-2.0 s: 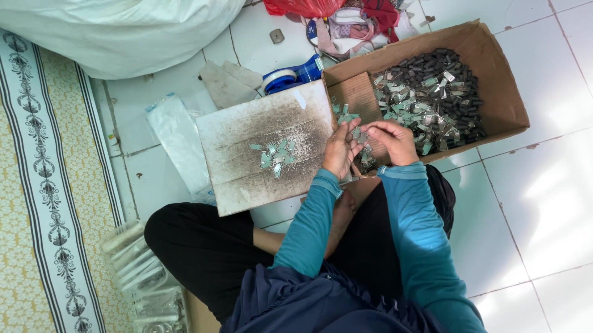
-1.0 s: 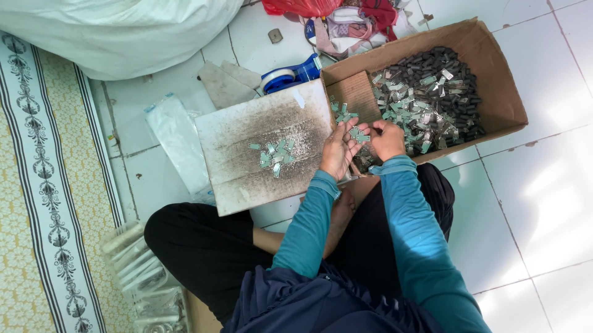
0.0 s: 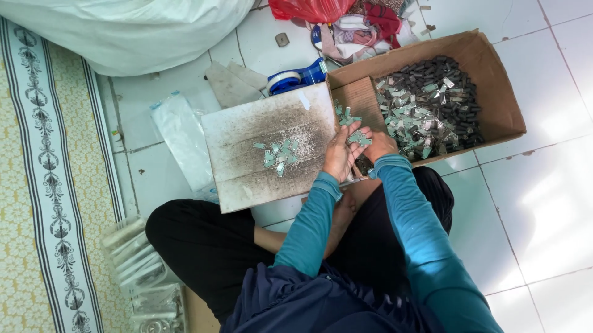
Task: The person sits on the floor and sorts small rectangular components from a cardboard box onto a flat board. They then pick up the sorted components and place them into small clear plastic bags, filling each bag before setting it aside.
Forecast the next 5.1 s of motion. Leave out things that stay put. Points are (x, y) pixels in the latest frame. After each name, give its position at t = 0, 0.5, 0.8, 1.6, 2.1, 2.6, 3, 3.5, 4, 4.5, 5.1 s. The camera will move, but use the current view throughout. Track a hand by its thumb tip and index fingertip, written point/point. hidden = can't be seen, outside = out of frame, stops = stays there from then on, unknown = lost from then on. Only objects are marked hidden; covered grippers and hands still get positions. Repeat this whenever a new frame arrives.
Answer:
bunch of small rectangular metal components: (359, 139) (360, 138) (359, 139) (286, 157) (276, 162) stops
small clear plastic bag: hidden hidden hidden hidden hidden hidden hidden hidden (166, 149) (167, 149) (178, 156)
left hand: (344, 126)/(359, 122) (344, 125)/(357, 119) (342, 127)/(355, 122) (255, 161)/(265, 145) (257, 168)/(242, 151) (256, 165)/(233, 146) (255, 161)/(232, 144) (250, 163)/(228, 143) (163, 167)/(150, 159) (152, 168)/(155, 170) (178, 186)/(164, 179)
right hand: (366, 144)/(367, 141) (360, 150)/(365, 148) (363, 145)/(366, 139) (287, 155)/(286, 150) (276, 163)/(285, 141) (274, 165)/(286, 139) (270, 162)/(282, 136) (273, 158)/(281, 135) (176, 160)/(163, 156) (195, 179)/(173, 165) (177, 175)/(166, 170)

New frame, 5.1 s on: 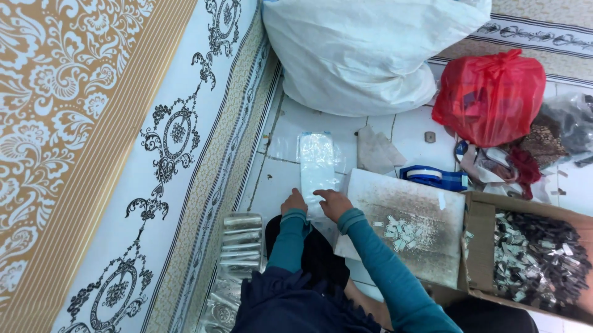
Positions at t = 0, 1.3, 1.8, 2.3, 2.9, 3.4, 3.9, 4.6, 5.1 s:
small clear plastic bag: (316, 180) (321, 254) (392, 266) (387, 270) (381, 273) (379, 278) (382, 276) (382, 262) (398, 249)
left hand: (304, 203)/(294, 191) (314, 222)/(310, 220) (410, 285)/(398, 257) (394, 290)/(392, 256) (376, 284)/(382, 252) (364, 280)/(379, 258) (387, 297)/(397, 304) (367, 263)/(381, 247) (385, 250)/(397, 235)
right hand: (322, 200)/(313, 191) (398, 265)/(395, 262) (393, 255)/(401, 266) (377, 268)/(386, 284) (377, 276)/(382, 280) (387, 279)/(397, 282) (402, 286)/(398, 275) (393, 232)/(395, 229) (431, 235)/(433, 231)

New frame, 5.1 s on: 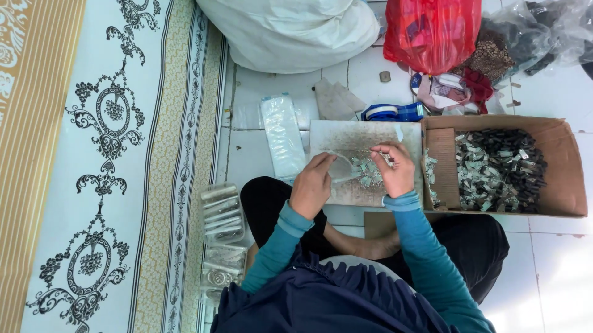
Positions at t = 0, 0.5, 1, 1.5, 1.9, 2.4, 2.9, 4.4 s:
small clear plastic bag: (337, 167) (345, 169) (349, 172) (342, 163) (337, 181) (338, 180) (327, 169) (344, 172)
left hand: (325, 171)/(335, 155) (334, 171)/(346, 156) (348, 175)/(353, 161) (325, 169)/(333, 145) (344, 186)/(345, 173) (342, 187)/(346, 174) (307, 178)/(317, 154) (338, 174)/(344, 156)
right hand: (373, 153)/(374, 148) (365, 166)/(368, 162) (366, 168)/(367, 163) (361, 177)/(362, 169) (365, 174)/(365, 167) (359, 174)/(358, 170) (359, 166)/(358, 162) (358, 167)/(361, 166)

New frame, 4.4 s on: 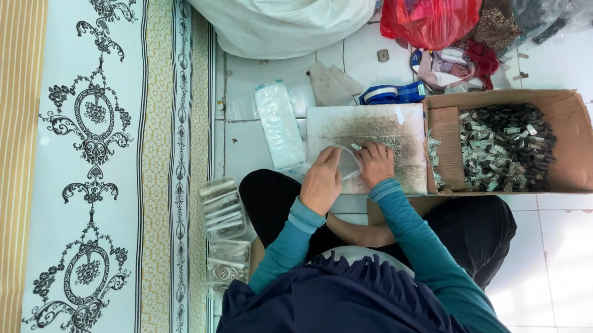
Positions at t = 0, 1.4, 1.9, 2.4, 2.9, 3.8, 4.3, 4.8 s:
small clear plastic bag: (341, 163) (340, 166) (336, 167) (335, 167) (345, 161) (339, 156) (353, 154) (352, 155)
left hand: (335, 165)/(341, 146) (334, 169)/(338, 148) (332, 170)/(333, 151) (329, 169)/(331, 150) (331, 165)/(337, 140) (323, 164)/(329, 135) (352, 167)/(357, 144) (345, 164)/(351, 140)
right hand: (357, 154)/(360, 153) (357, 150)/(360, 145) (356, 153)/(360, 151) (368, 155)/(373, 150) (373, 173)/(375, 160) (367, 152)/(372, 142) (386, 148)/(388, 146) (377, 150)/(380, 143)

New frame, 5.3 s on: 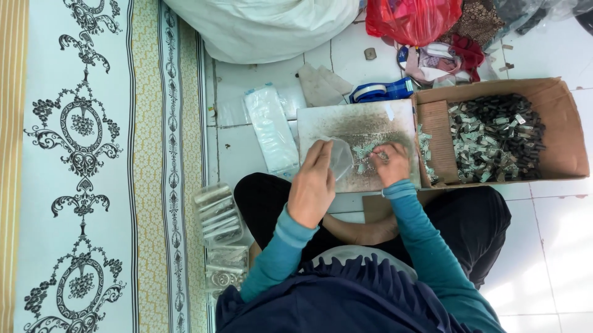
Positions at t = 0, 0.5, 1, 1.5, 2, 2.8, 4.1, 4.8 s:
small clear plastic bag: (338, 158) (345, 156) (325, 158) (344, 154) (316, 150) (349, 152) (337, 149) (352, 149)
left hand: (326, 166)/(331, 140) (343, 164)/(344, 144) (307, 166)/(310, 138) (350, 163)/(351, 143) (297, 159)/(300, 131) (347, 160)/(349, 137) (323, 153)/(326, 128) (342, 151)/(347, 128)
right hand: (371, 154)/(376, 150) (367, 144)/(368, 139) (357, 152)/(357, 147) (366, 147)/(368, 141) (360, 152)/(361, 142) (378, 141)/(378, 138) (374, 138)/(376, 133) (377, 143)/(380, 138)

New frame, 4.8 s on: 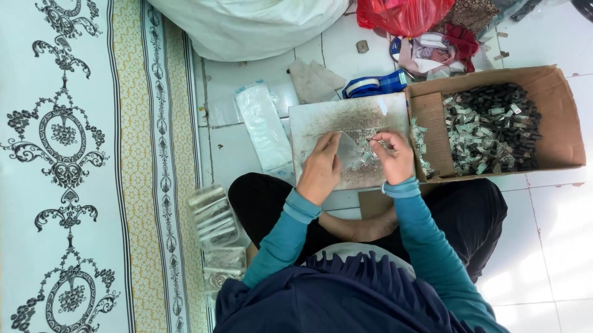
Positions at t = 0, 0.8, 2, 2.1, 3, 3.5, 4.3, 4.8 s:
small clear plastic bag: (345, 151) (302, 158) (341, 149) (336, 149) (341, 148) (313, 150) (337, 161) (334, 161)
left hand: (334, 153)/(339, 129) (283, 167)/(285, 134) (331, 152)/(333, 131) (325, 155)/(328, 131) (336, 152)/(337, 129) (295, 159)/(296, 128) (336, 167)/(337, 144) (333, 166)/(335, 144)
right hand: (371, 142)/(373, 138) (361, 149)/(369, 142) (358, 134)/(362, 125) (361, 136)/(364, 130) (354, 145)/(354, 142) (354, 169)/(356, 159) (357, 169)/(358, 161) (362, 155)/(367, 144)

